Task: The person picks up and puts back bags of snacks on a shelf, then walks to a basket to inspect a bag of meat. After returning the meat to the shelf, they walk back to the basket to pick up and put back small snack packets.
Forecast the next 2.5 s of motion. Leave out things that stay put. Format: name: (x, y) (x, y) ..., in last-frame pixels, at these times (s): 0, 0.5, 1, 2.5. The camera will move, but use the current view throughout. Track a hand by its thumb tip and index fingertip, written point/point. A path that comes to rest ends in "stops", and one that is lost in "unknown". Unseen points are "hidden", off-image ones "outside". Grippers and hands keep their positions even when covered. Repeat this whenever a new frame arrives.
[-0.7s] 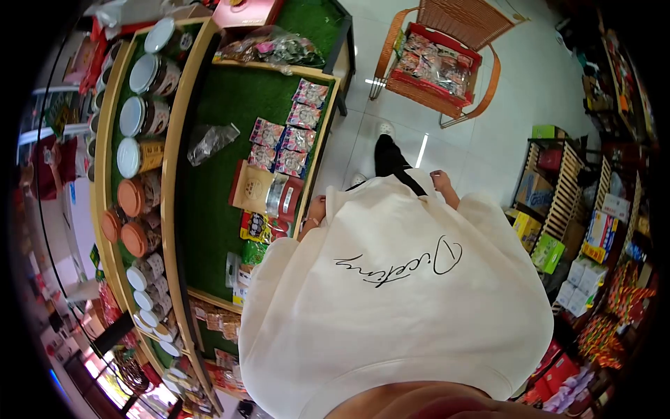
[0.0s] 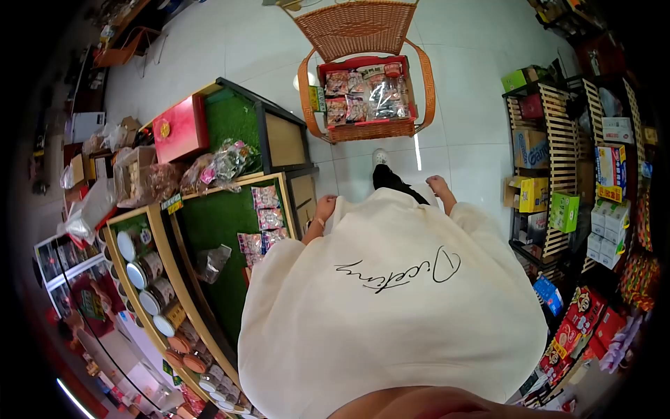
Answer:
pink and blue snack bag: (336, 111) (336, 111) (337, 106) (356, 69)
left hand: (336, 197)/(335, 197) (355, 143)/(355, 142) (344, 112)/(339, 110) (342, 49)/(346, 52)
right hand: (425, 179)/(426, 179) (420, 140)/(421, 141) (391, 119)/(393, 122) (358, 55)/(365, 55)

